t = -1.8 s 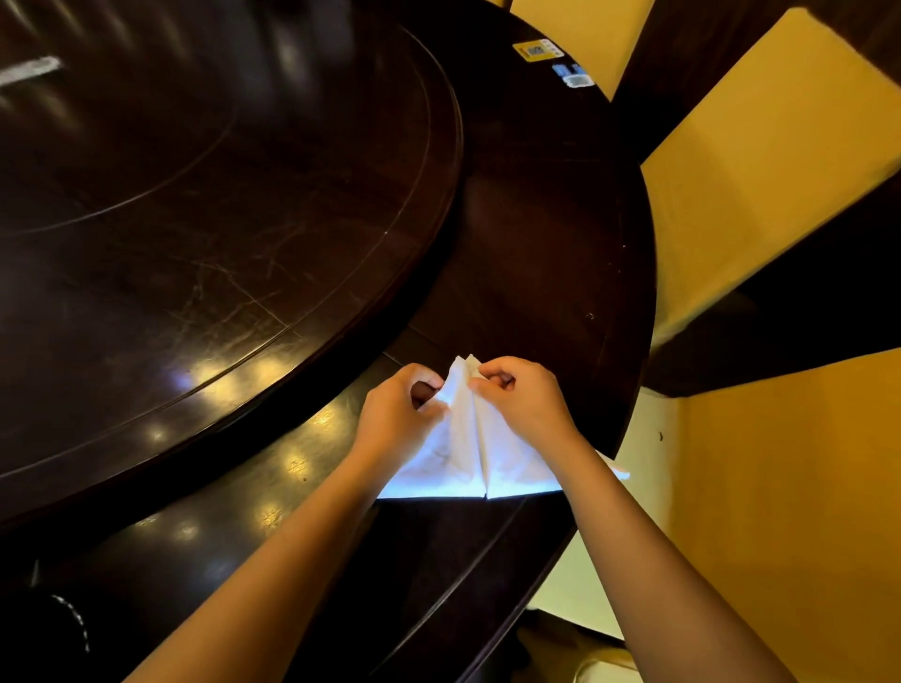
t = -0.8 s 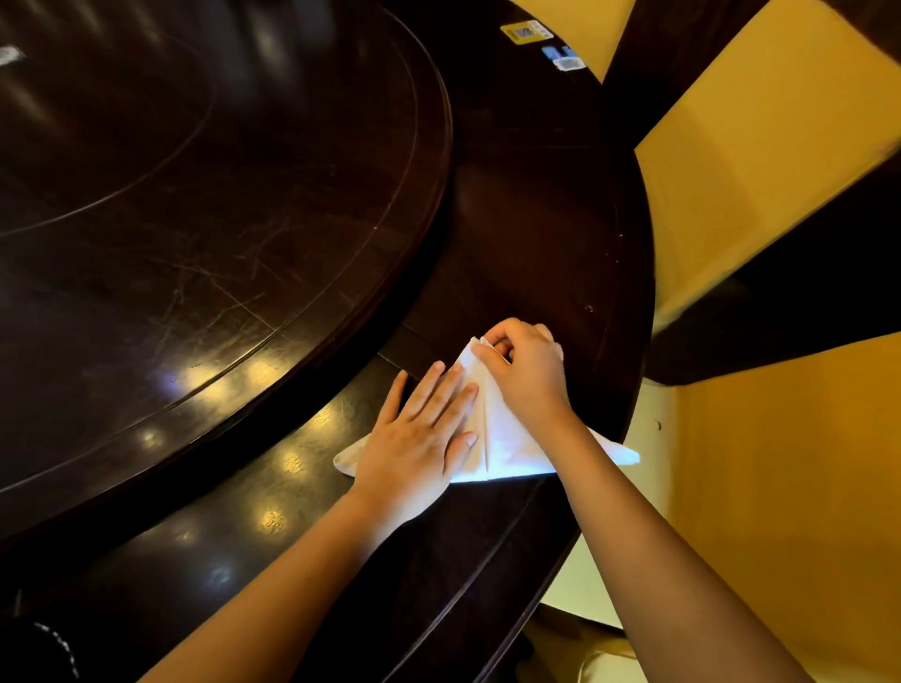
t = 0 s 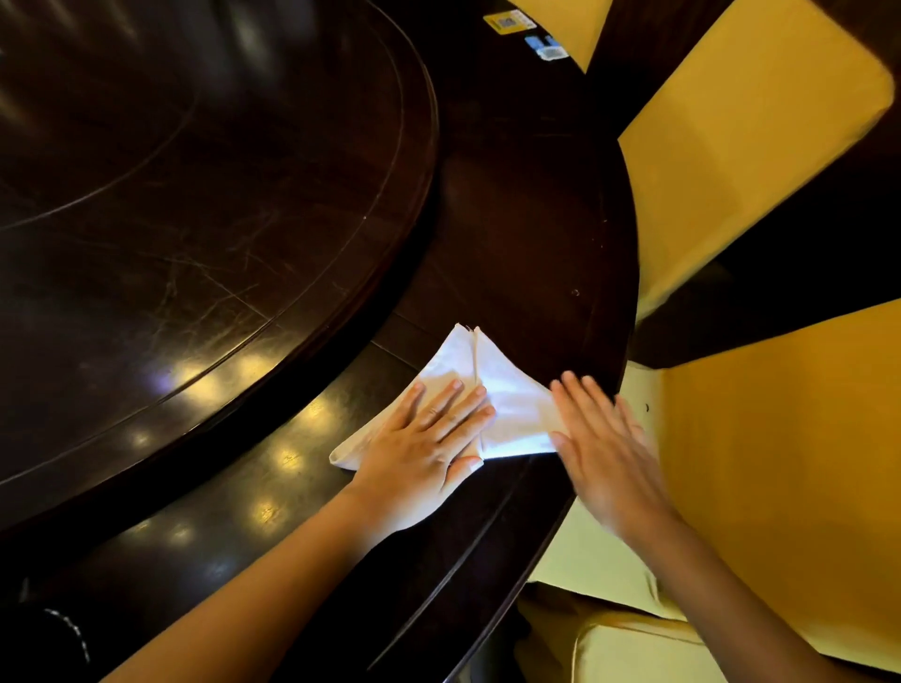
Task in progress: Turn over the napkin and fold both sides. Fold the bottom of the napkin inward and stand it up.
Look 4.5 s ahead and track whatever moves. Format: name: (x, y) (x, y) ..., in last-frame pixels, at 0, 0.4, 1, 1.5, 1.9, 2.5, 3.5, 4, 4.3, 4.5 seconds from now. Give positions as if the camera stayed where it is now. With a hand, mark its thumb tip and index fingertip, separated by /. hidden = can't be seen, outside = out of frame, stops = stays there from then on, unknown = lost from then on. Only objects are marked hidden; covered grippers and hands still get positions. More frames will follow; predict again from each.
white cloth napkin: (479, 406) (478, 403) (457, 394) (423, 408) (419, 409) (418, 416) (429, 401) (405, 435) (413, 474) (404, 481)
left hand: (475, 451)/(485, 407) (498, 443)/(480, 420) (371, 435)/(358, 388) (326, 432)/(352, 423) (365, 468)/(368, 464) (367, 471)/(365, 465) (440, 473)/(421, 417) (386, 456)/(374, 411) (383, 489)/(362, 440) (385, 538)/(356, 485)
right hand: (559, 428)/(559, 383) (586, 428)/(599, 419) (520, 383)/(512, 383) (380, 473)/(369, 435) (387, 425)/(390, 370) (379, 389)/(379, 347) (468, 419)/(442, 404) (417, 372)/(395, 366) (399, 409)/(389, 399) (406, 413)/(399, 396)

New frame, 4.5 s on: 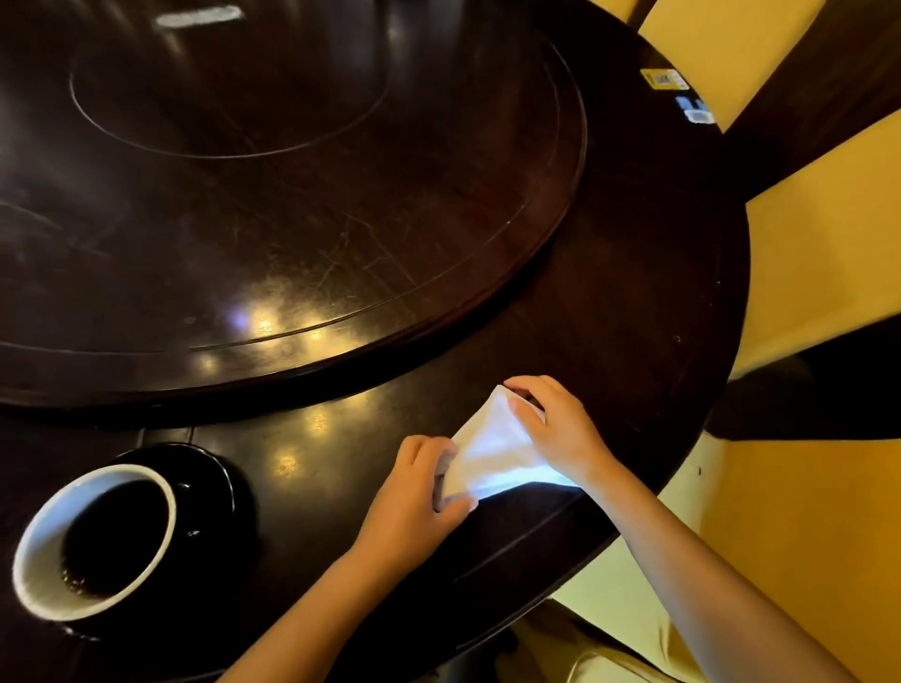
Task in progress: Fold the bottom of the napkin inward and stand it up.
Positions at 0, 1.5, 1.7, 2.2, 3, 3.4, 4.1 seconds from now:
white cloth napkin: (500, 451) (501, 444) (503, 444) (508, 444) (518, 469) (517, 449) (546, 451)
left hand: (478, 490)/(462, 440) (428, 452)/(438, 436) (427, 455)/(440, 439) (466, 431)/(453, 405) (478, 469)/(484, 465) (482, 442)/(486, 432) (450, 444)/(438, 478)
right hand: (513, 396)/(506, 380) (571, 483)/(588, 484) (571, 484)/(594, 489) (570, 487)/(589, 467) (558, 506)/(573, 496) (574, 475)/(602, 501) (531, 403)/(541, 428)

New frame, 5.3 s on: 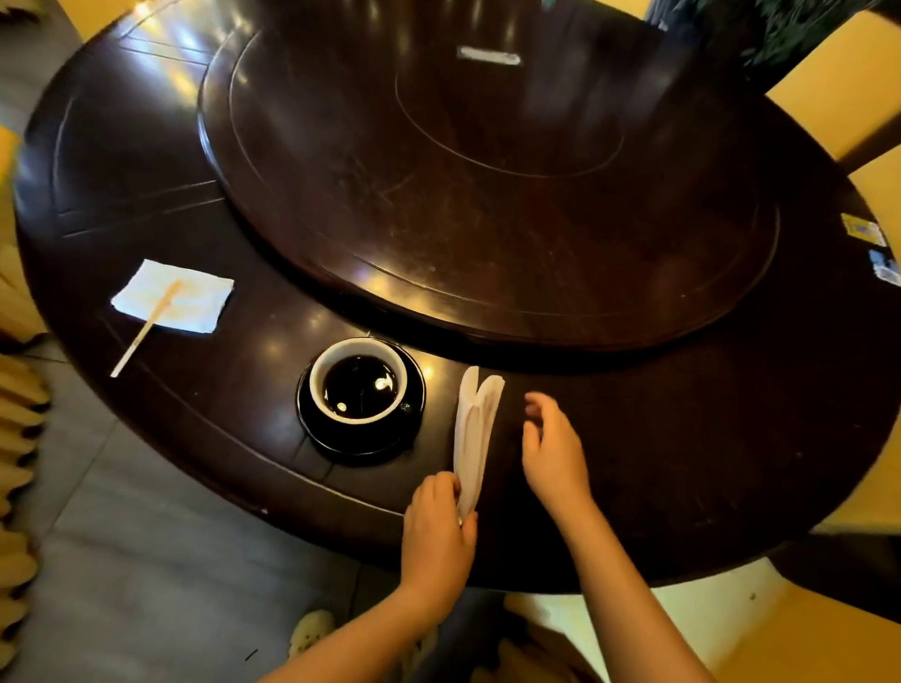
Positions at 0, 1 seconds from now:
right hand: (530, 423)/(525, 397) (462, 360)/(491, 392)

